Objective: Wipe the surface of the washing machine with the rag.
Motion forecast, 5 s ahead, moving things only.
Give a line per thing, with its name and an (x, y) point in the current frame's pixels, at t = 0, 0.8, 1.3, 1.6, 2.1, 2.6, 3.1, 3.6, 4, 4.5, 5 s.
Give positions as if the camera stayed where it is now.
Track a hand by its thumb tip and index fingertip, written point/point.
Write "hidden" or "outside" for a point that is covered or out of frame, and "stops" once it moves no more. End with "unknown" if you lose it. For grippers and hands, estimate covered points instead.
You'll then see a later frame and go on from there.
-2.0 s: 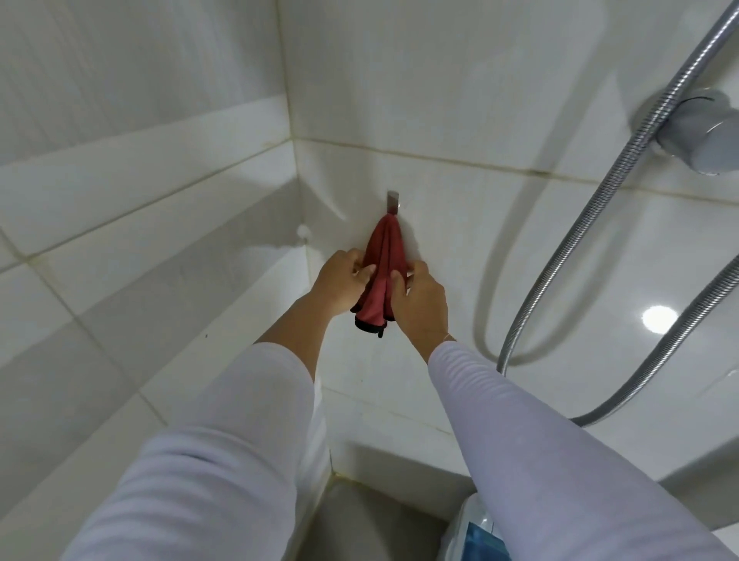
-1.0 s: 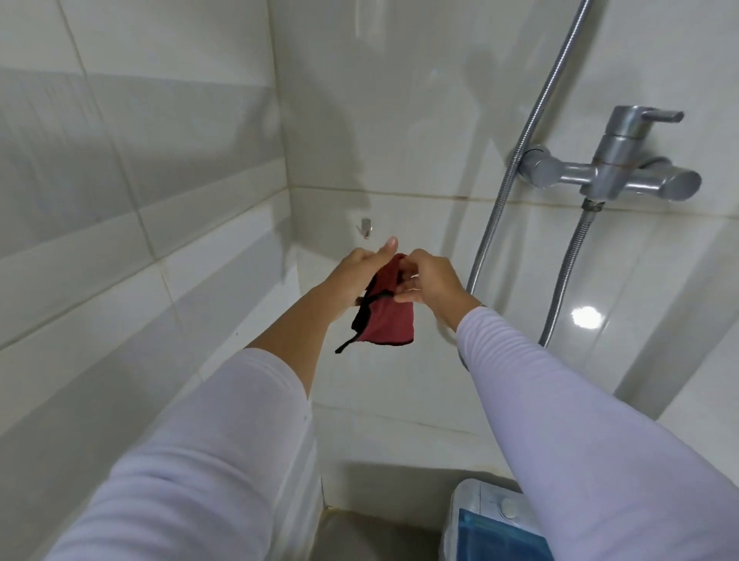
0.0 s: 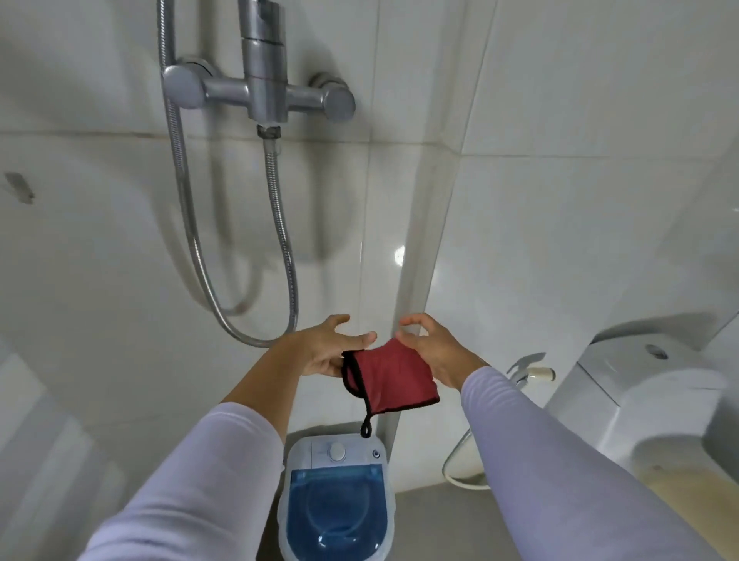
red rag with black trim: (390, 377) (370, 448) (382, 480) (389, 476) (373, 438) (363, 445) (372, 470) (385, 492) (390, 498) (384, 499) (387, 534)
left hand: (376, 339)/(353, 322) (359, 435)/(350, 435) (372, 454)/(379, 459) (360, 469)/(367, 466) (347, 488)/(336, 462) (348, 485)/(336, 462) (348, 487)/(336, 462) (348, 488)/(337, 464) (353, 503)/(337, 467) (342, 545)/(333, 484) (342, 545)/(332, 490)
right hand: (389, 332)/(394, 325) (370, 440)/(371, 435) (383, 449)/(373, 453) (385, 463)/(388, 461) (381, 440)/(373, 430) (369, 449)/(360, 437) (380, 470)/(369, 465) (390, 491)/(379, 486) (395, 497)/(385, 491) (384, 498)/(379, 493) (387, 530)/(381, 525)

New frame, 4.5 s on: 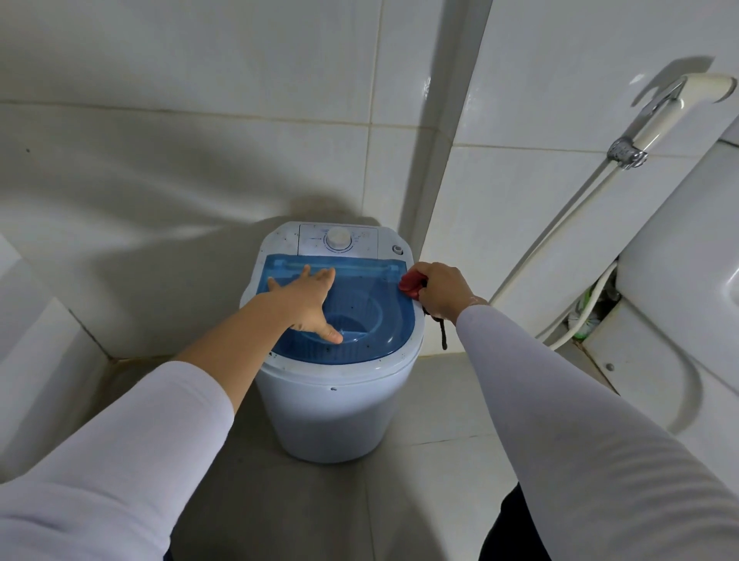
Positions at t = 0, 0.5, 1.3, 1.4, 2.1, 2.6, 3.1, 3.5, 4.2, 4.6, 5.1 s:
red rag with black trim: (412, 283) (417, 320) (365, 363) (355, 362) (339, 371) (362, 323) (312, 362) (293, 359) (241, 302) (242, 315) (253, 307)
left hand: (340, 341)/(331, 266) (341, 340)/(328, 273) (342, 338)/(321, 274) (342, 338)/(321, 275) (341, 326)/(301, 265) (334, 383)/(240, 349) (332, 383)/(239, 348) (330, 382)/(243, 348) (287, 370)/(231, 343) (261, 339)/(205, 317) (266, 340)/(232, 311)
right hand: (412, 287)/(402, 285) (416, 323)/(406, 319) (360, 367)/(361, 354) (349, 368)/(352, 351) (348, 370)/(322, 359) (376, 326)/(344, 326) (335, 362)/(308, 379) (314, 349)/(291, 374) (260, 290)/(231, 305) (260, 313)/(230, 332) (287, 305)/(249, 323)

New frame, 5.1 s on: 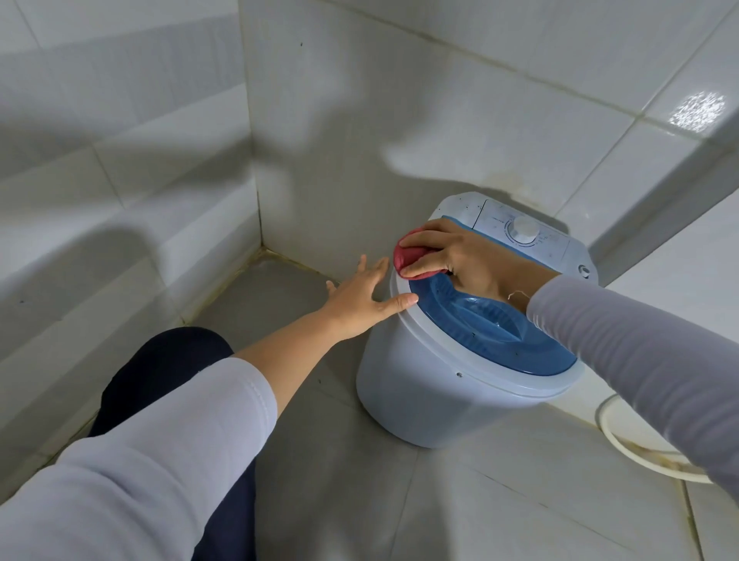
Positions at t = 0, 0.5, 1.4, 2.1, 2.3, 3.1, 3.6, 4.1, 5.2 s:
red rag with black trim: (416, 258) (425, 221) (436, 224) (459, 193) (468, 189) (444, 192) (502, 193) (490, 210) (511, 209)
left hand: (417, 294)/(393, 252) (419, 296)/(389, 251) (429, 258)/(425, 222) (427, 259)/(419, 228) (427, 258)/(419, 226) (428, 258)/(421, 225) (428, 257)/(426, 224) (428, 258)/(423, 225) (451, 239)/(453, 212)
right hand: (446, 271)/(405, 271) (441, 225)/(418, 230) (456, 238)/(421, 228) (474, 197)/(450, 195) (482, 190)/(467, 193) (445, 196)/(437, 198) (529, 189)/(489, 185) (508, 211)/(474, 210) (518, 212)/(499, 211)

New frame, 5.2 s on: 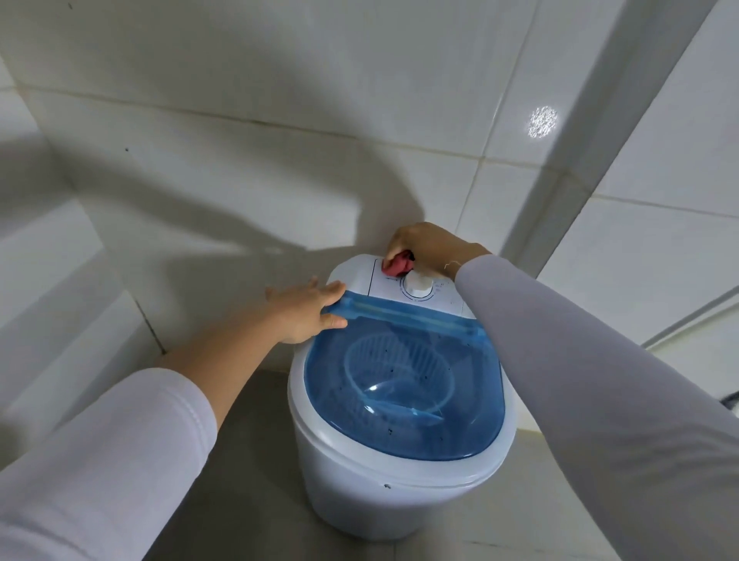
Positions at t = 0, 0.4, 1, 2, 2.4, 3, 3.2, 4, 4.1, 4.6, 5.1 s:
red rag with black trim: (400, 265) (430, 264) (443, 291) (414, 269) (429, 285) (356, 265) (328, 282) (340, 303) (351, 306) (425, 318) (530, 345)
left hand: (346, 316)/(343, 283) (344, 317)/(345, 281) (343, 316)/(342, 281) (344, 315)/(342, 281) (345, 316)/(344, 283) (319, 361)/(301, 303) (318, 374)/(306, 313) (317, 373)/(309, 317) stops
right hand: (407, 267)/(389, 269) (439, 264)/(417, 264) (453, 292)/(440, 294) (424, 268)/(405, 272) (444, 277)/(418, 287) (383, 261)/(346, 258) (346, 279)/(316, 275) (345, 309)/(334, 295) (359, 311)/(344, 302) (434, 322)/(417, 315) (538, 351)/(522, 344)

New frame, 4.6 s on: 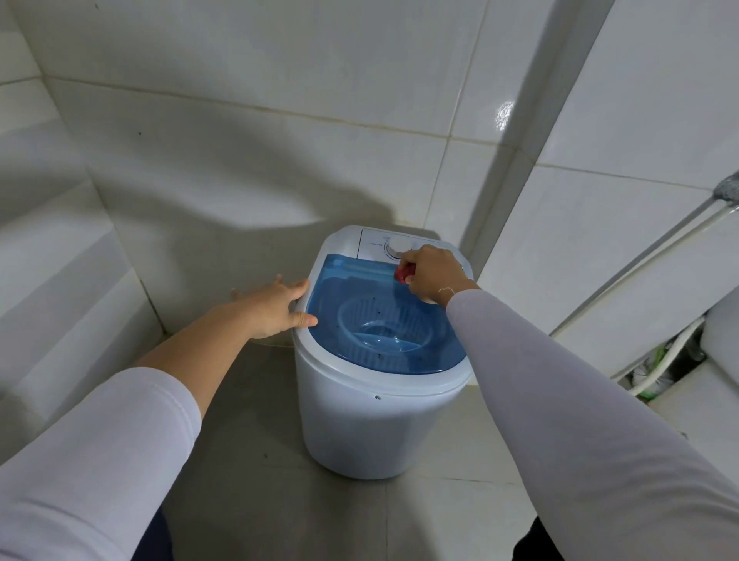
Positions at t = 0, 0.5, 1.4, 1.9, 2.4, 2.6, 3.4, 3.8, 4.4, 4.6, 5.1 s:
red rag with black trim: (405, 272) (491, 290) (314, 278) (371, 283) (431, 297) (448, 302) (386, 257) (307, 292) (375, 297) (402, 303) (466, 322)
left hand: (318, 316)/(309, 275) (317, 317)/(304, 277) (322, 326)/(301, 292) (319, 321)/(297, 284) (319, 322)/(296, 283) (318, 322)/(296, 284) (325, 325)/(295, 296) (329, 330)/(300, 307) (327, 328)/(294, 301) (330, 330)/(299, 304) (329, 328)/(299, 306)
right hand: (413, 274)/(398, 271) (497, 293)/(485, 290) (325, 275)/(306, 279) (381, 283)/(361, 282) (439, 303)/(421, 296) (456, 308)/(435, 301) (399, 259)/(376, 255) (312, 295)/(294, 294) (384, 300)/(362, 300) (414, 306)/(390, 307) (470, 329)/(451, 324)

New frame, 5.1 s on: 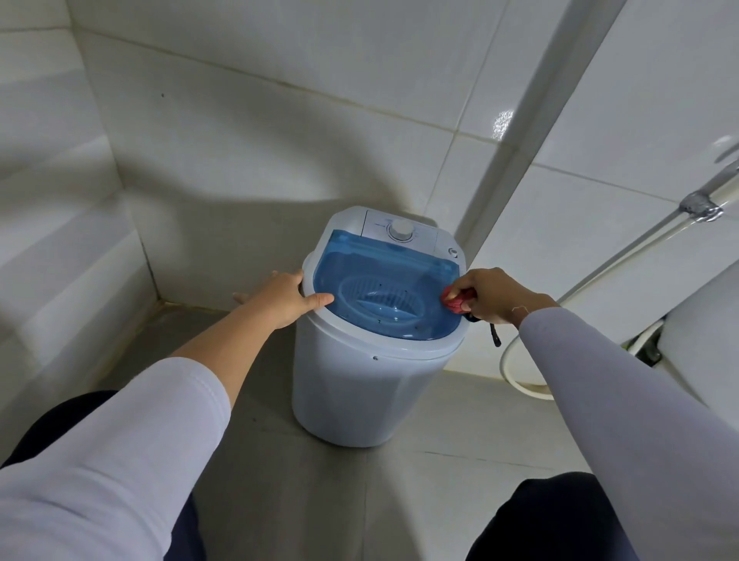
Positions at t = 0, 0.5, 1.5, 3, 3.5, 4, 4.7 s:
red rag with black trim: (458, 300) (362, 237) (366, 275) (315, 271) (344, 289) (431, 312) (316, 288)
left hand: (336, 293)/(306, 274) (340, 313)/(312, 281) (345, 311)/(309, 278) (344, 317)/(305, 280) (344, 317)/(306, 277) (349, 318)/(315, 288) (340, 334)/(300, 276)
right hand: (462, 306)/(445, 300) (371, 239)/(353, 232) (373, 279)/(354, 279) (325, 268)/(306, 275) (353, 287)/(332, 292) (440, 313)/(418, 317) (312, 295)/(304, 284)

